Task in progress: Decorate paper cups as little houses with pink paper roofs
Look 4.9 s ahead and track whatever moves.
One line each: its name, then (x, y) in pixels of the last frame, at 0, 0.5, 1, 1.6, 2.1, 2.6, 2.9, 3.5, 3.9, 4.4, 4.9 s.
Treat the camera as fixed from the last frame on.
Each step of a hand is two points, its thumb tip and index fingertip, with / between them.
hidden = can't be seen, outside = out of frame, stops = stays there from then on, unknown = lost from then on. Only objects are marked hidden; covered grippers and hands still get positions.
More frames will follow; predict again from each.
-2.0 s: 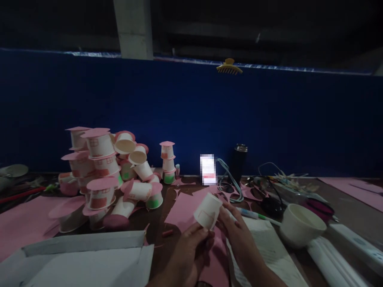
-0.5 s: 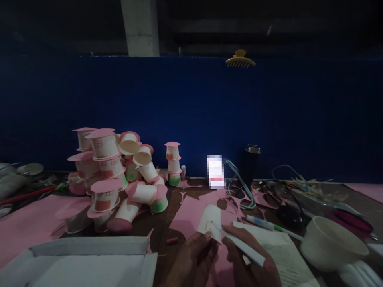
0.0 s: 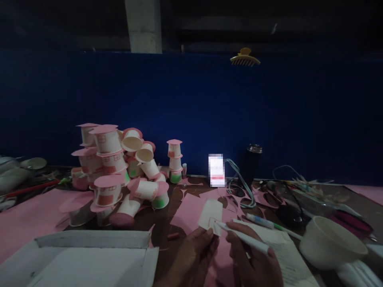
left hand: (215, 230)/(214, 227) (217, 232)/(219, 229) (222, 235)/(223, 233) (223, 235)/(225, 232) (224, 237)/(226, 231) (225, 240)/(227, 231) (223, 237)/(226, 232) (222, 240)/(226, 231) (223, 239)/(226, 232) (224, 238)/(227, 232) (223, 238)/(225, 238)
right hand: (232, 235)/(227, 226) (231, 235)/(226, 227) (230, 235)/(224, 230) (230, 236)/(224, 233) (231, 237)/(225, 233) (233, 236)/(225, 232) (234, 237)/(226, 233) (230, 238)/(224, 234) (235, 234)/(227, 229) stops

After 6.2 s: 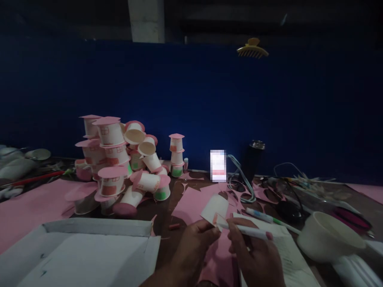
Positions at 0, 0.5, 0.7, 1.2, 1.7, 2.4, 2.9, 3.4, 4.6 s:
left hand: (224, 229)/(224, 230) (224, 230)/(225, 229) (225, 230)/(225, 227) (225, 230)/(225, 229) (225, 229)/(223, 230) (222, 229)/(219, 231) (224, 229)/(220, 233) (222, 228)/(217, 233) (222, 230)/(216, 231)

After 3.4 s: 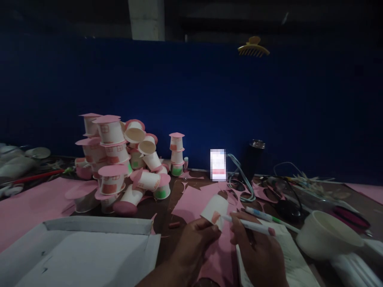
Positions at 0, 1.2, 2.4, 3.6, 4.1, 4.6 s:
left hand: (223, 226)/(217, 232) (222, 228)/(216, 229) (222, 226)/(216, 227) (218, 223)/(212, 225) stops

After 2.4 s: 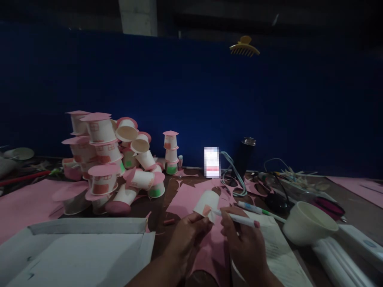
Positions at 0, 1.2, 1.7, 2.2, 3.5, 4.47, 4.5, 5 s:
left hand: (214, 220)/(209, 221) (211, 218)/(206, 219) (211, 216)/(206, 218) (209, 216)/(205, 217) (206, 216)/(204, 216) (202, 214)/(199, 213) stops

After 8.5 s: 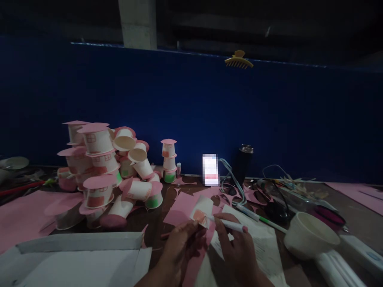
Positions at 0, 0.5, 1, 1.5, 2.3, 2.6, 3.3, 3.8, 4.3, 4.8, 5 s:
white marker with pink end: (228, 224) (229, 223) (228, 224) (227, 223) (225, 226) (223, 228) (223, 227) (230, 223) (233, 223) (229, 224) (238, 223)
left hand: (200, 221)/(199, 225) (199, 221)/(200, 226) (197, 222)/(199, 226) (195, 221)/(197, 224) (195, 222)/(195, 224) (197, 222)/(196, 224) (203, 222)/(205, 231) (201, 220)/(202, 230) (201, 220)/(201, 227) (201, 220)/(201, 227) (199, 217)/(199, 223)
right hand: (220, 224)/(213, 221) (219, 223)/(214, 219) (219, 222)/(215, 221) (217, 223)/(213, 222) (214, 227)/(212, 224) (215, 227)/(213, 223) (213, 229)/(210, 223) (219, 222)/(216, 220) (221, 220)/(218, 220) (219, 222)/(217, 220) (225, 218)/(223, 211)

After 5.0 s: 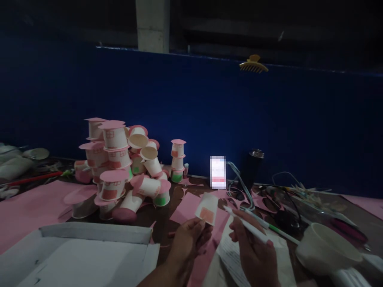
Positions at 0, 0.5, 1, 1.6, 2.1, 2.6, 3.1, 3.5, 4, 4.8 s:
white paper cup with pink door drawing: (207, 208) (220, 215) (221, 218) (206, 216) (205, 214) (207, 216) (208, 217) (207, 217) (207, 216) hidden
white marker with pink end: (248, 226) (245, 217) (243, 220) (242, 222) (249, 231) (248, 230) (246, 228) (244, 229) (243, 231) (251, 229)
left hand: (208, 218)/(207, 224) (218, 229)/(217, 233) (221, 233)/(220, 237) (196, 209)/(209, 205) (198, 217)/(206, 210) (204, 220)/(205, 219) (203, 220)/(205, 221) (204, 220)/(207, 220) (203, 219)/(207, 218) unknown
right hand: (235, 221)/(233, 213) (238, 212)/(236, 202) (235, 211)/(230, 205) (232, 216)/(232, 204) (238, 227)/(232, 216) (238, 225)/(232, 216) (236, 225)/(229, 217) (234, 225)/(228, 217) (232, 227)/(225, 220) (240, 224)/(233, 217)

